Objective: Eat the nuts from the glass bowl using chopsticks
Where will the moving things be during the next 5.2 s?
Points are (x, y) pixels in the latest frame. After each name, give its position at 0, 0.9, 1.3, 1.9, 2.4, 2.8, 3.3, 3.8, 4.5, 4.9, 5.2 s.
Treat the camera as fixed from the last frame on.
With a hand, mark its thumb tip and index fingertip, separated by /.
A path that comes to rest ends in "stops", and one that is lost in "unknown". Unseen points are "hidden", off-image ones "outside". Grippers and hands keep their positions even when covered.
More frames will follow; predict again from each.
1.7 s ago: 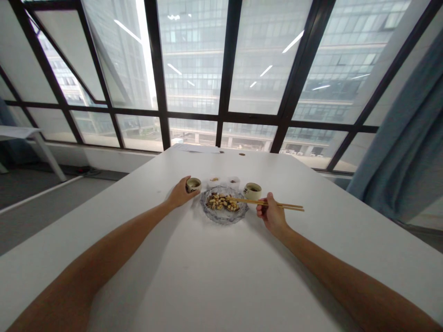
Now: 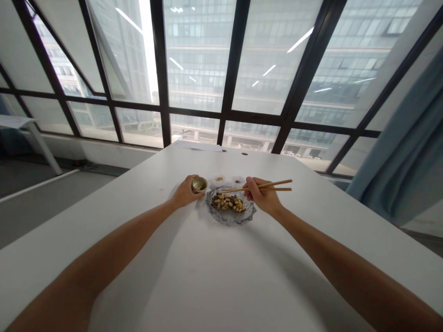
pair of wooden chopsticks: (258, 188) (269, 191) (275, 204) (272, 209) (274, 206) (278, 200) (284, 196) (282, 192) (274, 194) (271, 198) (270, 202)
left hand: (203, 193)/(199, 177) (203, 191)/(197, 176) (203, 189)/(196, 175) (202, 189)/(195, 175) (205, 181)/(197, 168) (219, 181)/(219, 168) (238, 188)/(240, 170) (240, 187)/(242, 169) (201, 178)/(195, 171) (202, 188)/(195, 178) (203, 188)/(196, 179)
right hand: (247, 177)/(243, 190) (264, 180)/(258, 191) (271, 191)/(262, 199) (267, 199)/(258, 205) (271, 195)/(260, 201) (279, 190)/(267, 196) (282, 186)/(271, 192) (279, 180)/(267, 187) (260, 188)/(259, 199) (269, 187)/(260, 196) (270, 191)/(262, 200)

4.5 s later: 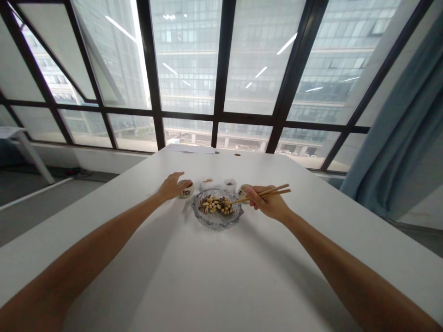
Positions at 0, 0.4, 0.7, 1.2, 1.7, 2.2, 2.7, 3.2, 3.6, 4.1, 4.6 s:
pair of wooden chopsticks: (260, 195) (259, 198) (259, 203) (259, 203) (259, 203) (258, 206) (248, 233) (245, 235) (251, 224) (233, 176) (248, 192)
left hand: (190, 181)/(185, 174) (192, 191)/(186, 181) (192, 191)/(186, 183) (194, 196)/(188, 182) (193, 197)/(188, 182) (193, 198)/(188, 181) (193, 197)/(188, 181) (193, 197)/(188, 181) (192, 192)/(185, 182) stops
right hand: (246, 188)/(246, 200) (256, 187)/(248, 197) (258, 191)/(251, 201) (259, 192)/(250, 200) (258, 193)/(250, 200) (256, 195)/(248, 201) (232, 233)/(228, 226) (230, 233)/(225, 228) (237, 217)/(231, 217) (226, 166)/(225, 175) (233, 187)/(239, 201)

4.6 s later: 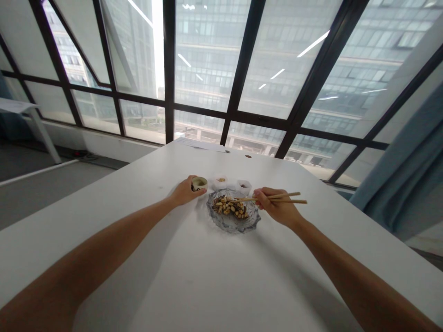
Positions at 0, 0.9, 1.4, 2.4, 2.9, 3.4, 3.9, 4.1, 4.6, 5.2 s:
pair of wooden chopsticks: (270, 198) (274, 199) (276, 220) (273, 240) (273, 235) (280, 219) (306, 204) (306, 204) (278, 205) (284, 206)
left hand: (206, 190)/(199, 179) (206, 191)/(201, 180) (206, 191)/(200, 179) (205, 194)/(199, 178) (202, 188)/(194, 176) (224, 181)/(220, 171) (242, 191)/(247, 175) (240, 189)/(247, 173) (245, 193)/(251, 174) (236, 184)/(234, 173)
right hand: (254, 191)/(257, 205) (259, 191)/(262, 202) (272, 208)/(266, 218) (255, 231)/(253, 232) (256, 224)/(254, 231) (271, 207)/(265, 215) (302, 192)/(293, 200) (300, 191)/(293, 199) (271, 200)/(268, 204) (270, 194)/(269, 211)

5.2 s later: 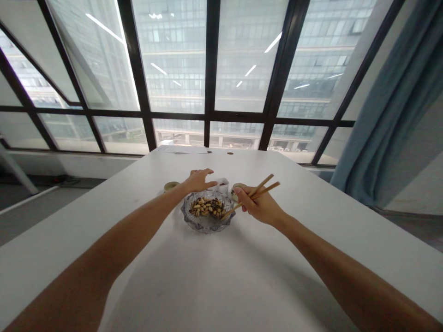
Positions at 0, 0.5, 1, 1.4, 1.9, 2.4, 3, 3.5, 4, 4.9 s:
pair of wooden chopsticks: (251, 197) (255, 195) (248, 202) (247, 203) (244, 208) (247, 202) (252, 204) (246, 223) (247, 219) (291, 182)
left hand: (216, 183)/(213, 173) (179, 185)/(175, 180) (181, 187)/(175, 181) (181, 187)/(176, 181) (181, 187)/(176, 182) (181, 187)/(176, 182) (184, 192)/(175, 183) (185, 195)/(177, 183) (186, 198)/(179, 182) (244, 198)/(241, 185)
right hand: (235, 188)/(241, 204) (235, 187)/(239, 202) (228, 197)/(233, 209) (230, 196)/(235, 209) (225, 201)/(233, 212) (231, 195)/(235, 207) (250, 191)/(246, 202) (234, 216)/(232, 222) (235, 213)/(233, 218) (284, 170)/(278, 181)

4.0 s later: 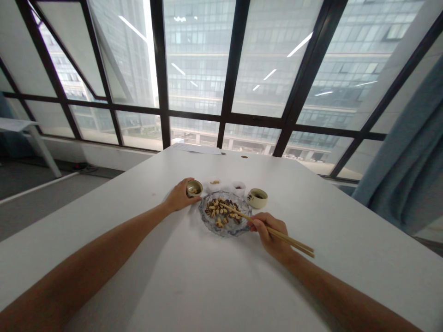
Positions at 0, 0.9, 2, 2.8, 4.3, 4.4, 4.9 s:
pair of wooden chopsticks: (266, 228) (319, 194) (299, 200) (266, 218) (268, 217) (270, 214) (275, 209)
left hand: (200, 198)/(194, 181) (260, 205)/(256, 190) (234, 184)/(232, 175) (198, 185)/(193, 179) stops
right hand: (253, 219)/(249, 224) (312, 180)/(302, 191) (282, 187)/(274, 204) (247, 212)/(248, 216) (248, 206)/(251, 217) (251, 203)/(253, 216) (269, 195)/(264, 206)

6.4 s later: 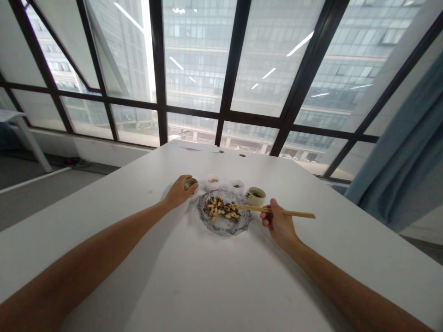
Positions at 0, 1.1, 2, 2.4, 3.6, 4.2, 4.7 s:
pair of wooden chopsticks: (273, 210) (274, 216) (277, 219) (271, 220) (268, 216) (270, 221) (267, 227)
left hand: (196, 184)/(192, 178) (196, 184)/(192, 178) (195, 184)/(192, 178) (195, 184)/(192, 178) (195, 184)/(191, 178) (198, 188)/(188, 177) (197, 195)/(195, 178)
right hand: (272, 198)/(266, 209) (259, 203)/(256, 218) (259, 206)/(258, 219) (253, 209)/(254, 223) (254, 204)/(255, 219) (261, 208)/(256, 219) (255, 215)/(252, 226)

